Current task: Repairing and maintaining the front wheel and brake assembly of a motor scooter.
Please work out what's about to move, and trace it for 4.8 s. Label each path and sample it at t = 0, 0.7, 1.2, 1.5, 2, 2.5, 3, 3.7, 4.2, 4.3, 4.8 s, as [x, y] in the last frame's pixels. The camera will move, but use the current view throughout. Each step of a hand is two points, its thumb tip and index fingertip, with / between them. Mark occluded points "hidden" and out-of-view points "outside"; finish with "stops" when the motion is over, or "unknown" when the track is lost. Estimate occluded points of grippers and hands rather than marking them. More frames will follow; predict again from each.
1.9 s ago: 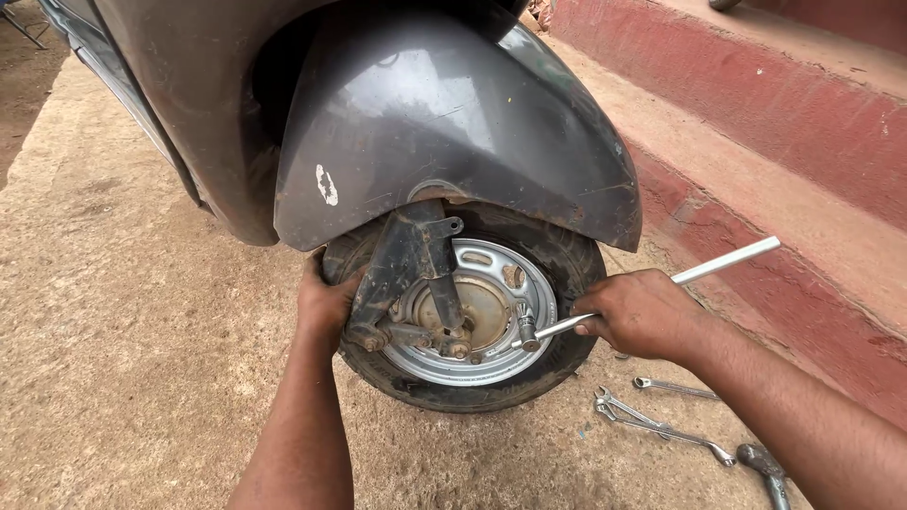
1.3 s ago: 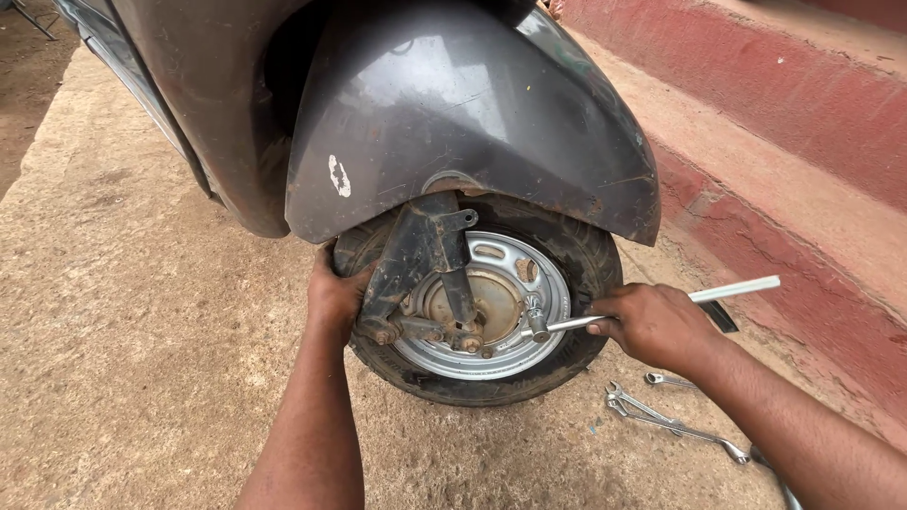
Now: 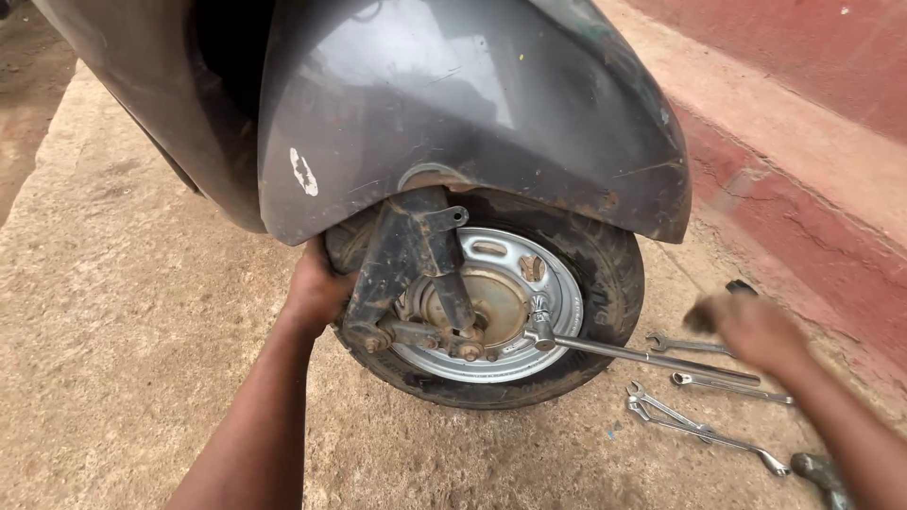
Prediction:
sliding T-handle socket wrench: [645, 357] [611, 385] [679, 322] [676, 286] [674, 314] [684, 312] [682, 294] [673, 339] [673, 339] [650, 374] [721, 401]
scooter front wheel: [485, 303] [483, 307] [471, 312] [469, 312] [469, 312] [474, 307] [475, 311] [484, 313] stops
left hand: [379, 265]/[335, 219] [370, 269]/[324, 228] [371, 271]/[328, 224] [370, 271]/[322, 223] [370, 271]/[323, 223] [368, 269]/[321, 225] [370, 268]/[324, 222] [370, 279]/[331, 241] [375, 281]/[329, 239] [376, 285]/[327, 242] [372, 275]/[334, 235]
right hand: [703, 301]/[696, 330] [615, 387]/[605, 400] [637, 354]/[664, 330] [628, 326]/[661, 305] [644, 335]/[672, 321] [654, 334]/[678, 319] [647, 318]/[670, 297] [744, 305]/[759, 334] [721, 329]/[722, 355] [701, 346]/[699, 369] [646, 381]/[650, 341]

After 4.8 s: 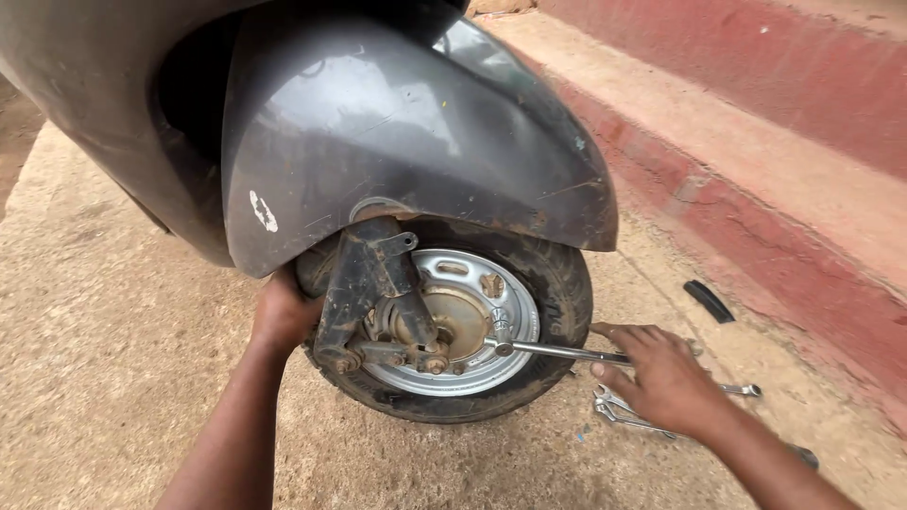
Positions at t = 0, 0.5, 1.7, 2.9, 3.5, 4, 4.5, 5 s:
sliding T-handle socket wrench: [588, 356] [551, 369] [532, 283] [628, 321] [633, 251] [634, 255] [625, 243] [623, 232]
scooter front wheel: [448, 320] [422, 314] [415, 289] [450, 307] [450, 307] [450, 307] [450, 307] [453, 315]
left hand: [341, 289]/[304, 254] [308, 233]/[303, 229] [368, 274]/[337, 249] [520, 311]/[507, 318] [507, 310]/[513, 320] [502, 307]/[514, 314] [509, 318]/[497, 324] [360, 284]/[319, 251]
right hand: [593, 366]/[598, 330] [555, 358]/[568, 324] [468, 322]/[474, 304] [646, 340]/[654, 340] [630, 274]/[639, 248] [631, 277]/[641, 261] [620, 269]/[633, 231] [621, 272]/[660, 237]

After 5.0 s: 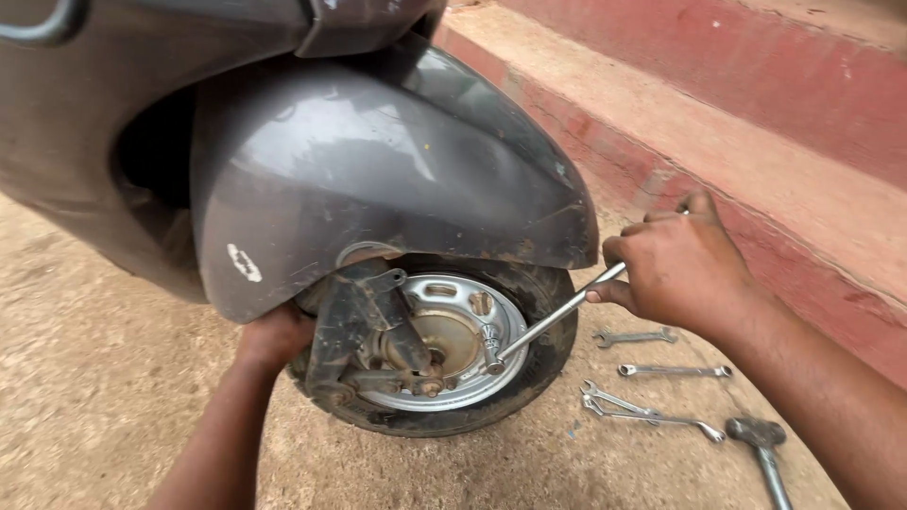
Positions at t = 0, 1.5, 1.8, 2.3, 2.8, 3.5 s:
sliding T-handle socket wrench: [588, 290] [591, 300] [591, 300] [595, 304] [638, 366] [587, 435]
scooter front wheel: [435, 340] [428, 340] [436, 337] [435, 339] [433, 339] [458, 338]
left hand: [342, 320]/[298, 289] [339, 306]/[304, 284] [340, 308]/[303, 292] [384, 329]/[319, 299] [373, 332]/[310, 310] [474, 279]/[466, 263]
right hand: [590, 307]/[623, 269] [655, 127]/[646, 158] [644, 294]/[679, 289] [558, 307]/[542, 309] [627, 344]/[609, 352] [524, 321]/[579, 264]

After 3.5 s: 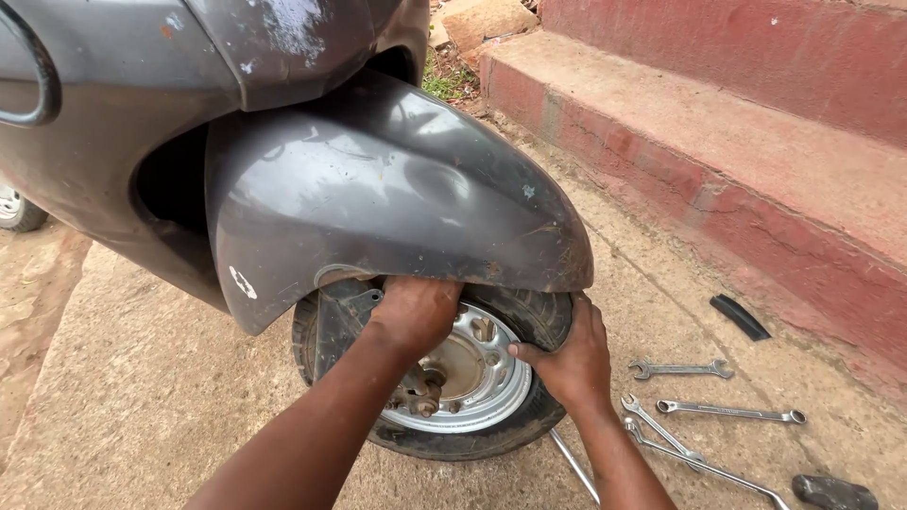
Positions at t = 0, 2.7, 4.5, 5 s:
right hand: [506, 350]/[570, 289] [513, 349]/[557, 295] [646, 439]/[675, 418] outside

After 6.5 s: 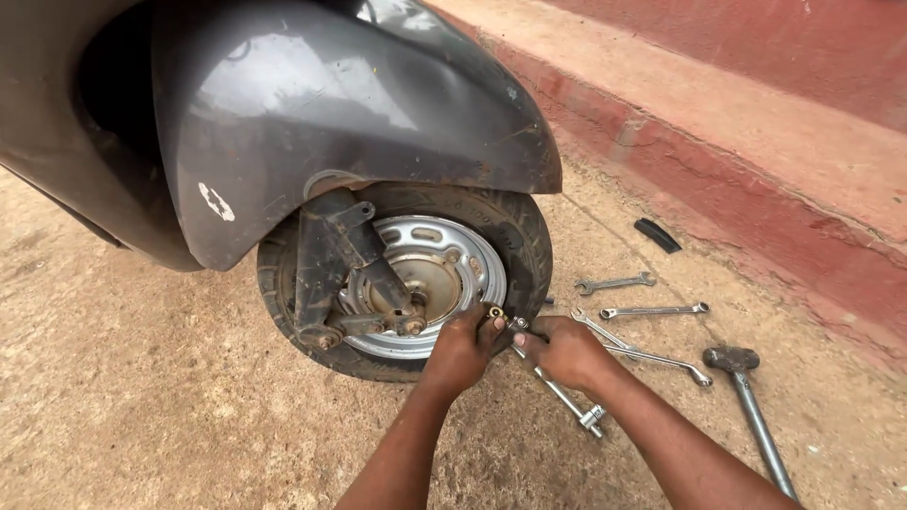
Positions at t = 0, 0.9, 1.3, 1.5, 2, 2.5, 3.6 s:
air hose with brass chuck: [546, 336] [597, 339] [595, 326] [594, 316] [588, 311] stops
left hand: [500, 322]/[494, 318] [467, 331]/[484, 342] [474, 328]/[493, 338] [473, 329]/[496, 338] [476, 323]/[493, 339] [477, 323]/[489, 338] [482, 327]/[489, 344]
right hand: [514, 339]/[523, 331] [495, 343]/[500, 324] [504, 332]/[502, 316] [512, 319]/[504, 313] [507, 322]/[501, 311] stops

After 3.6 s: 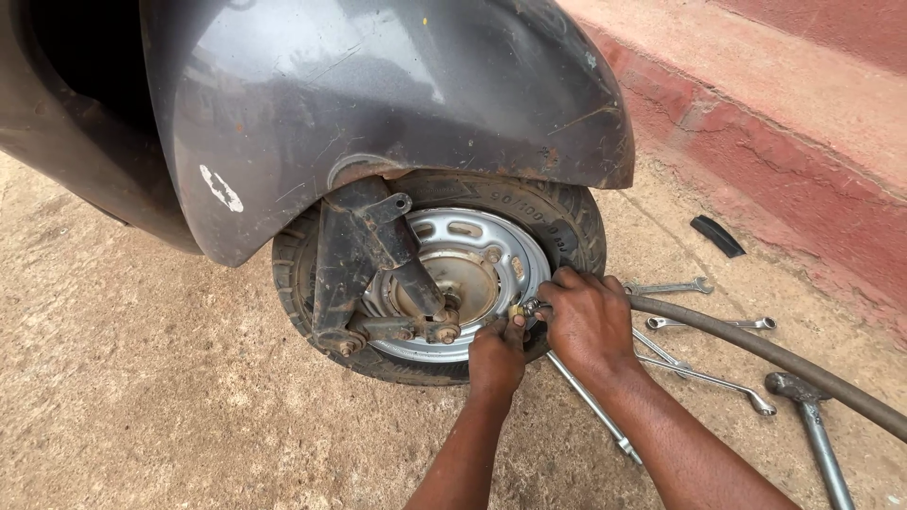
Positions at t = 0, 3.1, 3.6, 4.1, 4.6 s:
air hose with brass chuck: [641, 303] [629, 384] [636, 378] [664, 371] [665, 367]
scooter front wheel: [442, 282] [456, 265] [459, 274] stops
right hand: [542, 316]/[544, 301] [608, 296]/[606, 298] [613, 290]/[612, 292] [618, 264]/[625, 263] [617, 234]/[624, 240]

